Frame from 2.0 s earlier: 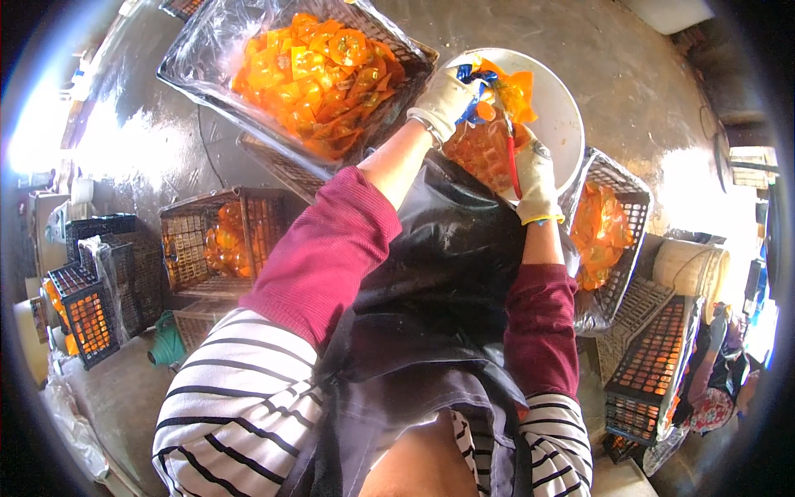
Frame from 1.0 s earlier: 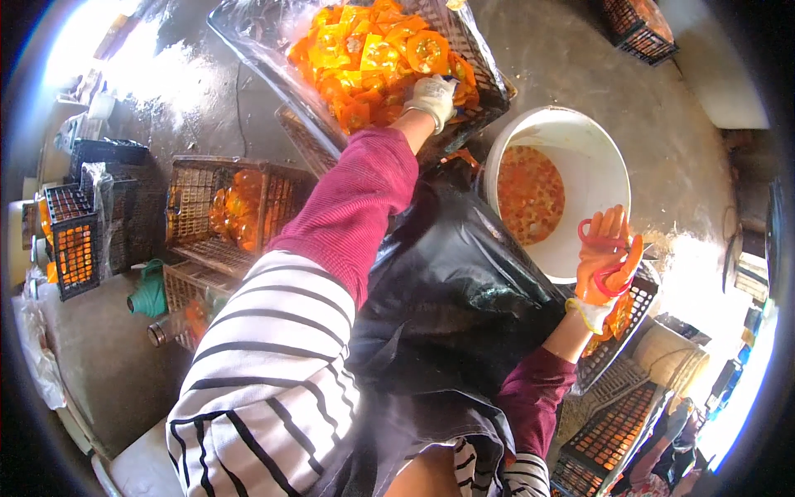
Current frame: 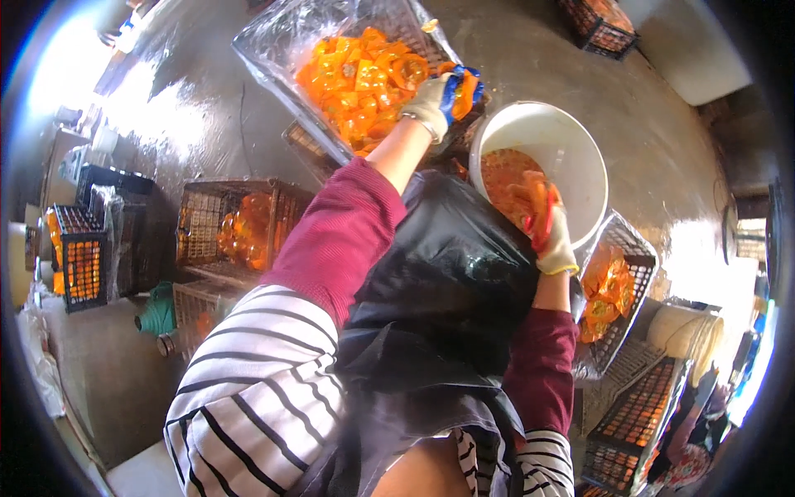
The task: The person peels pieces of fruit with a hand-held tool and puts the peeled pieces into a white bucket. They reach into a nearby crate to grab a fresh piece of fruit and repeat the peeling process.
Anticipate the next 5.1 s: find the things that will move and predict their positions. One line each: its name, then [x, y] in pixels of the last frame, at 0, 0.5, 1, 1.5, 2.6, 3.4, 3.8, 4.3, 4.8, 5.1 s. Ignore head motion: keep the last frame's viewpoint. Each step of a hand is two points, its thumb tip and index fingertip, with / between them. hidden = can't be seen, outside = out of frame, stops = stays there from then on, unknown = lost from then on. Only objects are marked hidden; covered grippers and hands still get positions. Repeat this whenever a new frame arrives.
red-handled scissors: [544, 211] [527, 194] [539, 192] [539, 193] [596, 318] [592, 312] [600, 314] [598, 329] [616, 305] [622, 282]
orange plastic packet: [463, 93] [534, 131] [541, 138] [542, 136] [615, 271] [609, 274] [613, 279] hidden hidden hidden
left hand: [458, 77]/[459, 79] [524, 102]/[524, 111] [538, 113]/[542, 117] [533, 139]/[521, 131] [614, 264]/[604, 271] [602, 271]/[590, 268] [603, 281]/[594, 281] [628, 246]/[625, 247] [344, 59]/[342, 59] [380, 91]/[380, 62]
right hand: [542, 179]/[528, 172] [519, 183]/[515, 178] [530, 182]/[527, 184] [529, 182]/[530, 180] [601, 304]/[597, 296] [592, 306]/[584, 305] [605, 305]/[596, 298] [615, 325]/[605, 304] [625, 285]/[631, 269] [634, 270]/[633, 255]

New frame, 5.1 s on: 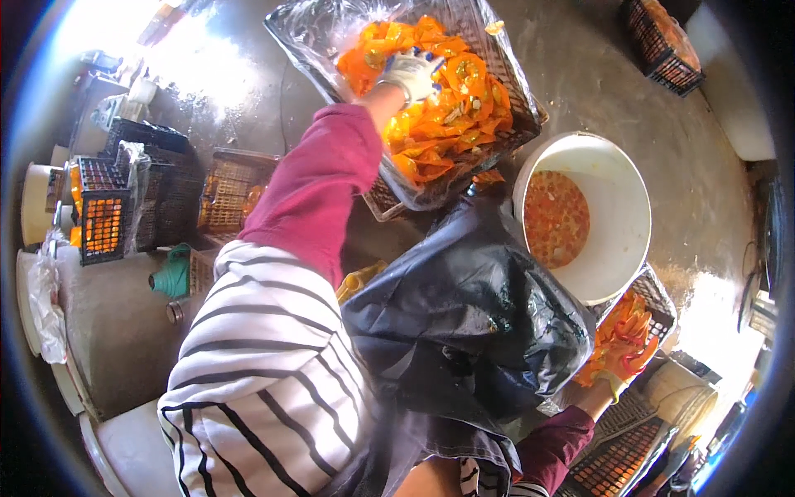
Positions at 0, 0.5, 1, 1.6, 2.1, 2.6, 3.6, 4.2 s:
red-handled scissors: [635, 345] [630, 347] [641, 301] [597, 261] [621, 245] [637, 255] [607, 236] [598, 238]
orange plastic packet: hidden hidden [496, 75] [581, 116] [633, 219] [617, 193] [622, 182] [612, 193]
left hand: [438, 87]/[443, 56] [462, 112]/[455, 105] [499, 77]/[496, 70] [577, 88]/[589, 97] [631, 208]/[634, 192] [609, 164]/[607, 162] [603, 175]/[600, 173] [600, 178]/[596, 162]
right hand: [650, 338]/[653, 321] [655, 337]/[653, 318] [659, 275]/[647, 255] [599, 232]/[592, 223] [620, 235]/[610, 219] [635, 242]/[630, 229] [600, 227]/[597, 222] [594, 228]/[595, 220]

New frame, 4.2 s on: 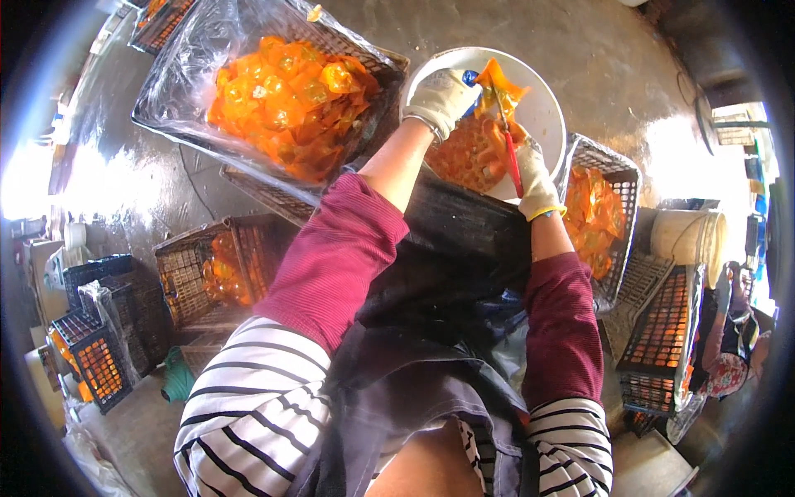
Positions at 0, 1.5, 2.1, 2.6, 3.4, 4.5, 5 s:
red-handled scissors: [508, 137] [515, 140] [582, 168] [553, 150] [497, 144] [502, 141] [503, 139]
orange plastic packet: hidden hidden hidden [317, 84] [474, 81] [492, 94] [486, 83]
left hand: [478, 84]/[469, 73] [502, 104]/[497, 106] [367, 74]/[353, 40] [326, 74]/[332, 76] [467, 61]/[482, 60] [480, 95]/[472, 96] [472, 88]/[469, 85]
right hand: [498, 131]/[497, 123] [511, 143]/[512, 127] [612, 150]/[575, 124] [579, 123]/[550, 109] [484, 139]/[481, 129] [491, 136]/[494, 127] [490, 132]/[488, 128]

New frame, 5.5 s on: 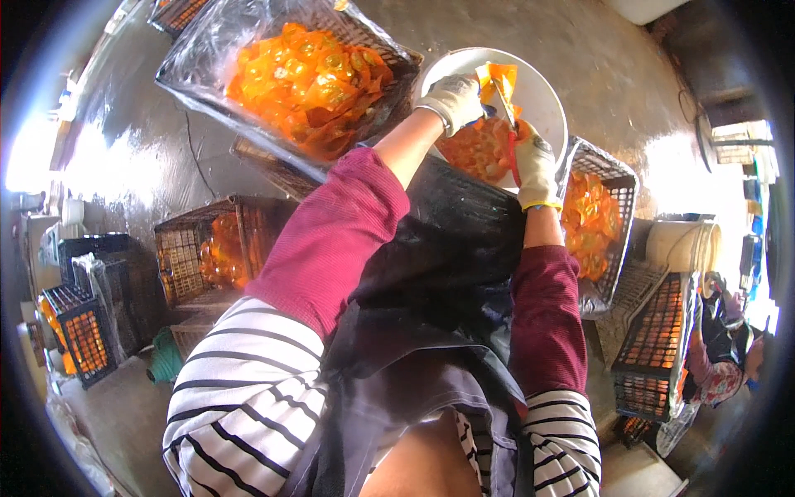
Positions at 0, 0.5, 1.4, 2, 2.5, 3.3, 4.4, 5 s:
red-handled scissors: [512, 132] [580, 155] [506, 147] [498, 126] [505, 128] [501, 133] [497, 136] [513, 142]
orange plastic packet: [498, 87] [617, 140] hidden hidden hidden hidden hidden hidden
orange plastic packet: hidden hidden [435, 57] [476, 63] [480, 75] [486, 89] [483, 81] [491, 67]
left hand: [489, 114]/[476, 86] [350, 82]/[333, 57] [430, 34]/[434, 42] [474, 76]/[481, 76] [463, 73]/[465, 71] [469, 74]/[457, 72] [475, 76]/[467, 70] [485, 86]/[469, 64]
right hand: [511, 131]/[511, 121] [600, 136]/[581, 120] [502, 123]/[491, 116] [499, 121]/[497, 115] [493, 127]/[494, 122] [494, 130]/[496, 123] [485, 135]/[487, 128] [515, 127]/[510, 120]

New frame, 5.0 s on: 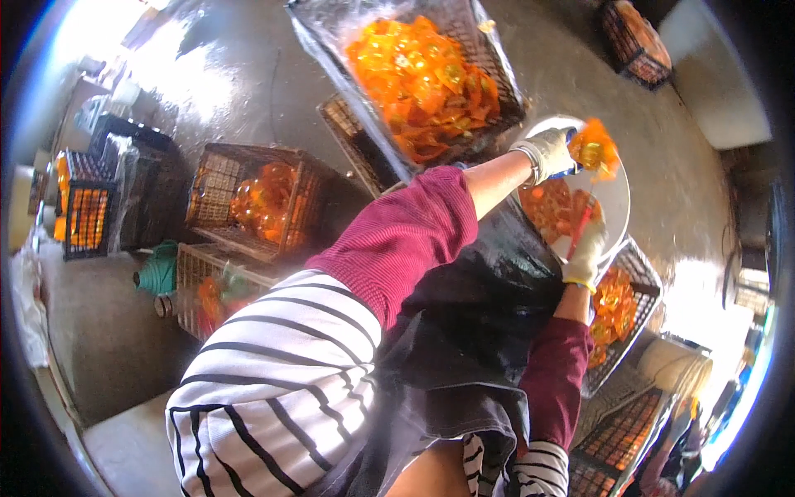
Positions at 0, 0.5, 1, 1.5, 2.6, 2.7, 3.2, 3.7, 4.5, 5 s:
red-handled scissors: [584, 221] [630, 259] [628, 238] [617, 239] [616, 235] [618, 239] [619, 239] [619, 232] [621, 230] [604, 239]
left hand: [584, 163]/[578, 137] [399, 43]/[381, 41] [420, 51]/[404, 52] [417, 56]/[423, 60] [413, 81]/[411, 64] [409, 78]/[408, 65] [414, 83]/[407, 71] [456, 69]/[454, 59] [467, 107]/[455, 105] [488, 60]/[497, 57]
right hand: [592, 209]/[589, 201] [656, 259]/[643, 224] [655, 229]/[640, 207] [642, 222]/[626, 204] [635, 217]/[619, 204] [635, 221]/[619, 208] [630, 215]/[619, 206] [618, 210]/[618, 201] [616, 211]/[615, 198] [621, 220]/[610, 205]

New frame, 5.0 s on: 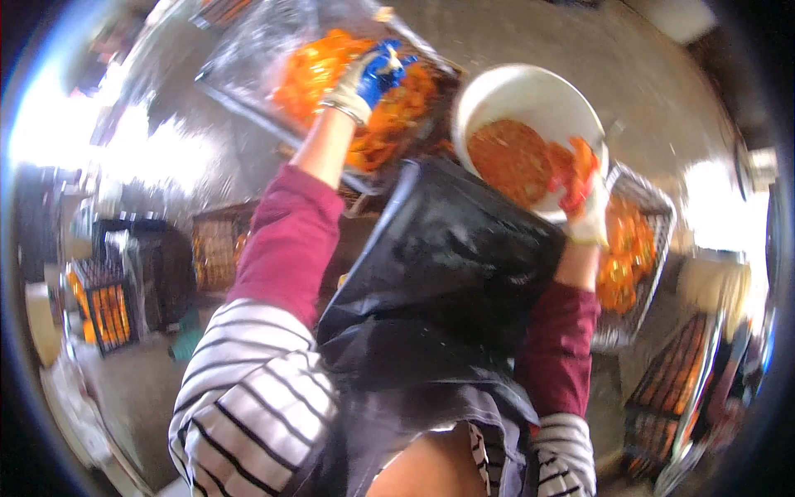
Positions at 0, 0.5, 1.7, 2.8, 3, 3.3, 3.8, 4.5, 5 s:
red-handled scissors: [578, 176] [569, 162] [567, 149] [570, 144] [570, 153] [559, 174] [541, 152] [546, 132] [545, 138]
left hand: [381, 53]/[393, 45] [592, 128]/[606, 110] [399, 100]/[392, 99] [377, 75]/[377, 76] [466, 60]/[469, 62] [577, 106]/[566, 56] [246, 37]/[236, 37] [256, 52]/[256, 41] [250, 42]/[239, 26]
right hand: [586, 151]/[572, 139] [568, 145]/[557, 133] [566, 131]/[552, 125] [574, 140]/[561, 137] [576, 142]/[559, 139] [570, 155]/[555, 149] [547, 127]/[532, 125] stops

